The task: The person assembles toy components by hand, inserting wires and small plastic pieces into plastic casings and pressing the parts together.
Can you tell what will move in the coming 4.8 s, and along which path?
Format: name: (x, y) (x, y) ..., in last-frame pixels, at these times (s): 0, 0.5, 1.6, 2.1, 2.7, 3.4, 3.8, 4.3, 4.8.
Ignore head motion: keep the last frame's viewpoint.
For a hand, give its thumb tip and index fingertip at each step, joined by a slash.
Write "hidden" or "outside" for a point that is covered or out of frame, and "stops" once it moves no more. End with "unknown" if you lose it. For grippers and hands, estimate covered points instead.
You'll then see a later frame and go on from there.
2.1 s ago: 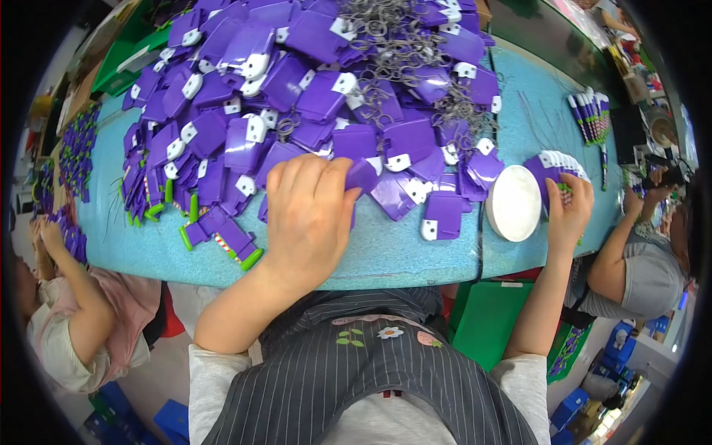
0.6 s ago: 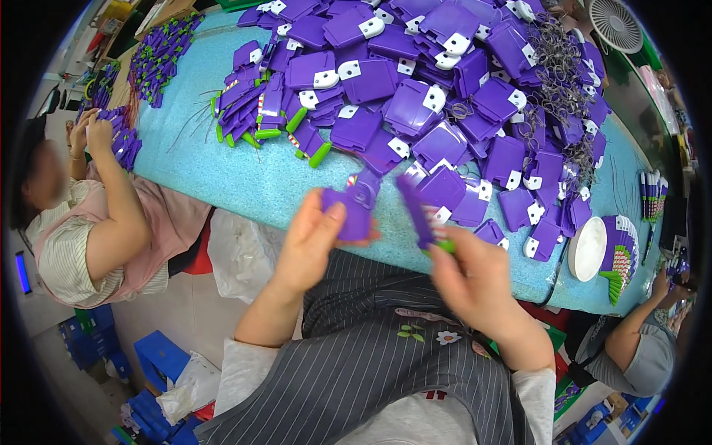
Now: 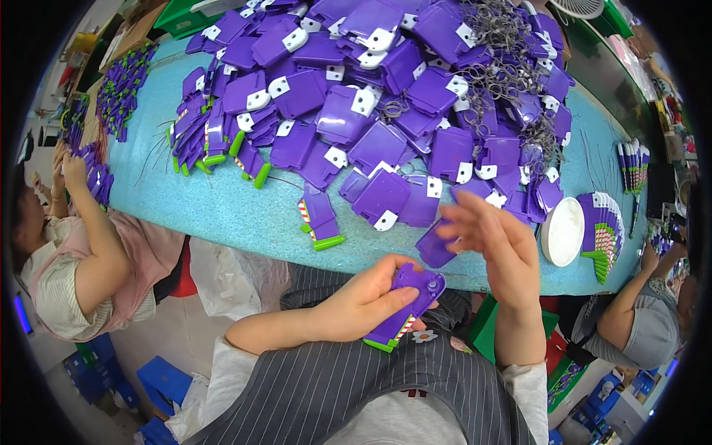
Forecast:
purple casing half with round socket: (416, 288) (418, 264) (431, 276) (434, 258) (443, 265) (421, 259) (422, 263) (463, 275) (453, 332)
purple striped leg with green foot and wire: (389, 330) (422, 309) (446, 317) (454, 293) (460, 310) (460, 295) (459, 296) (466, 318) (452, 347)
metal torsion spring: hidden hidden hidden hidden hidden hidden (585, 246) (482, 281) (468, 338)
left hand: (414, 291)/(425, 276) (409, 278)/(423, 248) (425, 295)/(433, 255) (435, 282)/(437, 247) (436, 285)/(451, 254) (419, 281)/(433, 249) (418, 286)/(431, 254) (448, 299)/(467, 266) (435, 343)/(455, 331)
right hand: (486, 216)/(459, 197) (456, 275)/(465, 247) (510, 226)/(521, 200) (451, 269)/(448, 247) (532, 177)/(541, 176) (595, 257)/(591, 261) (592, 258)/(592, 258) (496, 290)/(492, 282) (490, 327)/(483, 313)

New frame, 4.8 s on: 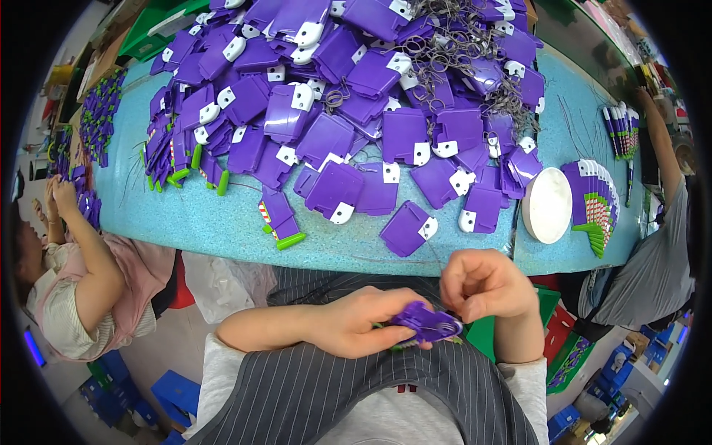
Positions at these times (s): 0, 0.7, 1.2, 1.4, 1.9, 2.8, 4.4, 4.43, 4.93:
purple casing half with round socket: (426, 322) (403, 288) (412, 288) (407, 290) (417, 284) (415, 276) hidden hidden hidden
purple striped leg with green foot and wire: (407, 342) (396, 327) (393, 331) (395, 327) hidden hidden hidden hidden hidden
purple cover with white corner: (408, 228) (412, 283) (416, 289) (410, 290) (419, 279) (419, 272) hidden hidden hidden
purple casing half with round socket: hidden hidden hidden hidden hidden hidden (273, 223) (249, 220) (254, 205)
purple striped leg with green foot and wire: (280, 218) (280, 218) (280, 218) (280, 218) (280, 218) (280, 218) (280, 218) (280, 218) (334, 252)
left hand: (408, 335)/(429, 320) (402, 315)/(419, 274) (409, 301)/(408, 289) (405, 306)/(408, 289) (416, 289)/(427, 276) (418, 287)/(417, 262) (259, 224)/(267, 207) (238, 217)/(249, 201) (248, 203)/(240, 186)
right hand: (462, 316)/(456, 299) (423, 282)/(420, 258) (428, 288)/(430, 256) (430, 287)/(434, 275) (424, 297)/(445, 275) (428, 292)/(434, 280) (402, 262)/(417, 201) (387, 267)/(393, 205) (372, 286)/(367, 265)

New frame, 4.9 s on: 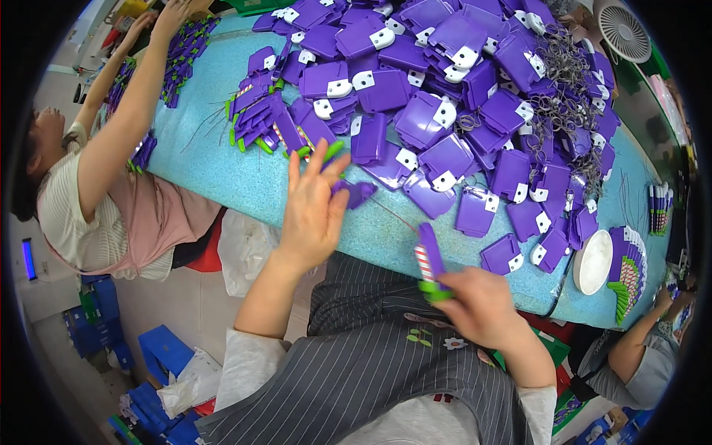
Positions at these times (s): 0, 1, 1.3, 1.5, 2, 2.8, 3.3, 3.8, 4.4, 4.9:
purple casing half with round socket: (354, 194) (459, 256) (468, 270) (474, 261) (476, 276) (488, 282) (490, 266) (484, 310) (499, 284) (499, 278)
purple striped leg with green foot and wire: (431, 261) (448, 296) (457, 306) (468, 306) hidden hidden (491, 305) (468, 342) (507, 303) (501, 319)
left hand: (347, 190)/(344, 170) (458, 265)/(466, 248) (468, 283)/(479, 269) (470, 277)/(481, 251) (471, 294)/(480, 268) (479, 293)/(490, 265) (483, 285)/(495, 256) (473, 322)/(489, 308) (490, 293)/(502, 273) (491, 298)/(506, 272)
right hand: (445, 301)/(449, 280) (548, 271)/(537, 234) (529, 248)/(530, 227) (509, 281)/(521, 263) (504, 275)/(518, 266) (495, 286)/(499, 267) (497, 280)/(499, 258) (565, 212)/(574, 221) (519, 300)/(525, 292) (605, 302)/(609, 300)

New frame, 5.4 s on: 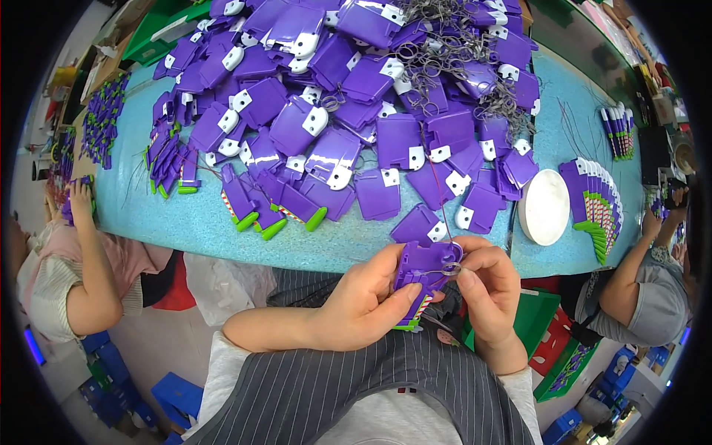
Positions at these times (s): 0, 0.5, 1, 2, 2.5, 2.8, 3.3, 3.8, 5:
purple casing half with round socket: (428, 264) (417, 313) (389, 280) (399, 296) (381, 251) (391, 274) (394, 271) (399, 303) hidden
purple striped leg with green foot and wire: (414, 310) (394, 345) (379, 330) (389, 329) (414, 283) (417, 294) (433, 285) hidden hidden
metal torsion spring: (448, 268) (433, 318) (404, 268) hidden hidden hidden hidden hidden hidden
purple cover with white corner: (419, 225) (419, 225) (439, 289) (404, 295) (387, 250) (397, 275) (401, 268) (407, 301) hidden
left hand: (413, 289)/(431, 253) (396, 332)/(423, 306) (384, 312)/(398, 269) (394, 314)/(400, 284) (380, 261)/(384, 237) (391, 286)/(396, 265) (390, 284)/(398, 258) (404, 316)/(414, 294) (431, 291)/(453, 277)
right hand: (461, 279)/(462, 273) (449, 295)/(447, 283) (451, 290)/(455, 274) (418, 294)/(423, 281) (409, 311)/(418, 282) (408, 308)/(422, 297) (407, 295)/(422, 281) (419, 311)/(428, 296) (526, 302)/(541, 210)

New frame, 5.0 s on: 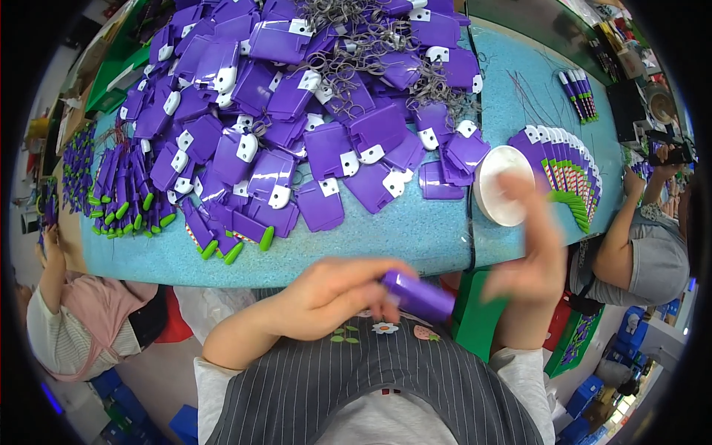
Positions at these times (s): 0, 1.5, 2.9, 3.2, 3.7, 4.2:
purple casing half with round socket: (418, 295) (216, 237) (333, 261) (346, 276) (331, 262) (297, 246)
purple striped leg with green foot and wire: (248, 227) (270, 218) (324, 305) (321, 302) (315, 298) (310, 293)
left hand: (385, 295)/(409, 277) (204, 247)/(221, 232) (332, 282)/(338, 256) (343, 292)/(342, 262) (325, 274)/(314, 248) (304, 268)/(301, 232)
right hand: (488, 295)/(495, 193) (302, 237)/(306, 220) (364, 254)/(360, 237) (352, 247)/(359, 239) (337, 269)/(331, 239) (317, 253)/(316, 223)

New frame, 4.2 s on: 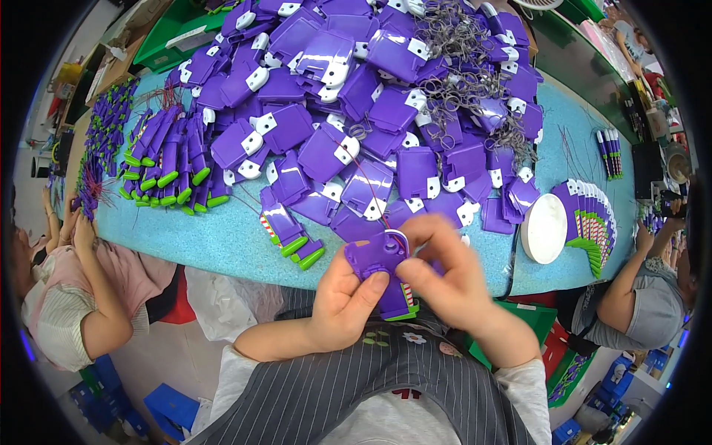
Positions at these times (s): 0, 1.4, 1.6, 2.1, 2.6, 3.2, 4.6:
purple casing half with round socket: (376, 255) (390, 199) (391, 199) (360, 250) (421, 263) (443, 290) (420, 310)
purple striped leg with green foot and wire: (396, 300) (407, 260) (409, 263) (368, 301) (413, 308) (428, 330) (416, 343)
metal torsion spring: hidden (453, 218) (435, 224) (566, 244) (526, 266) (461, 294) hidden
purple cover with white corner: (449, 255) (449, 255) (449, 255) (449, 255) (449, 255) (449, 255) (429, 307)
left hand: (380, 276)/(382, 241) (393, 218)/(402, 199) (391, 215)/(402, 196) (360, 269)/(370, 237) (413, 286)/(429, 254) (426, 314)/(444, 287) (410, 337)/(427, 299)
right hand: (400, 265)/(403, 237) (466, 230)/(467, 223) (449, 243)/(455, 229) (573, 257)/(576, 257) (574, 272)/(573, 274) (474, 301)/(473, 297) (438, 308)/(437, 286)

